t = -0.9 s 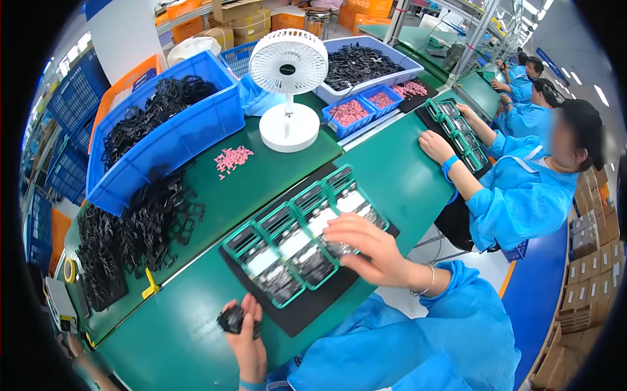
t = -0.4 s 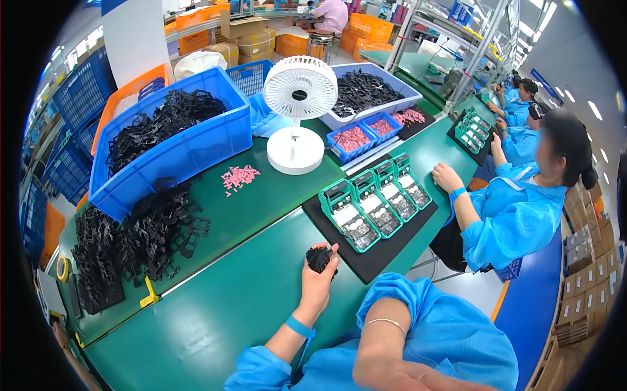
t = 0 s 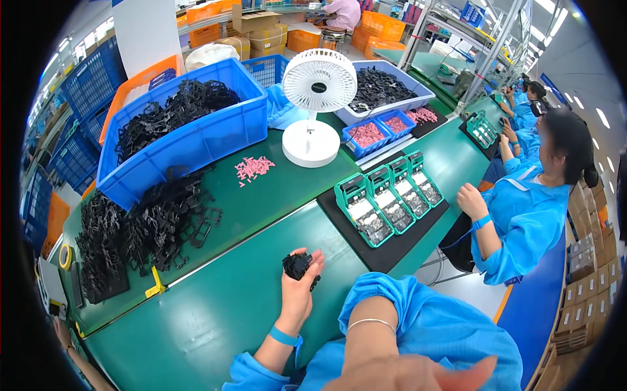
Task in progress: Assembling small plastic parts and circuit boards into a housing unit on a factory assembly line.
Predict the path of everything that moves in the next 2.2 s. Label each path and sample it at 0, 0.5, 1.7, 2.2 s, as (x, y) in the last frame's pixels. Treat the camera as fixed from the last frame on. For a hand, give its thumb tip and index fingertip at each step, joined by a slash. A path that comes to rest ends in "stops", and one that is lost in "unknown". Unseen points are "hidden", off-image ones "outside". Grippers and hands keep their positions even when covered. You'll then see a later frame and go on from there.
bunch of black plastic parts: (298, 265) (298, 267) (313, 255) (312, 248)
left hand: (319, 266)/(308, 251) (318, 266)/(309, 251) (328, 256)/(321, 244) (324, 248)/(319, 239)
right hand: (474, 390)/outside (262, 382)/outside unknown

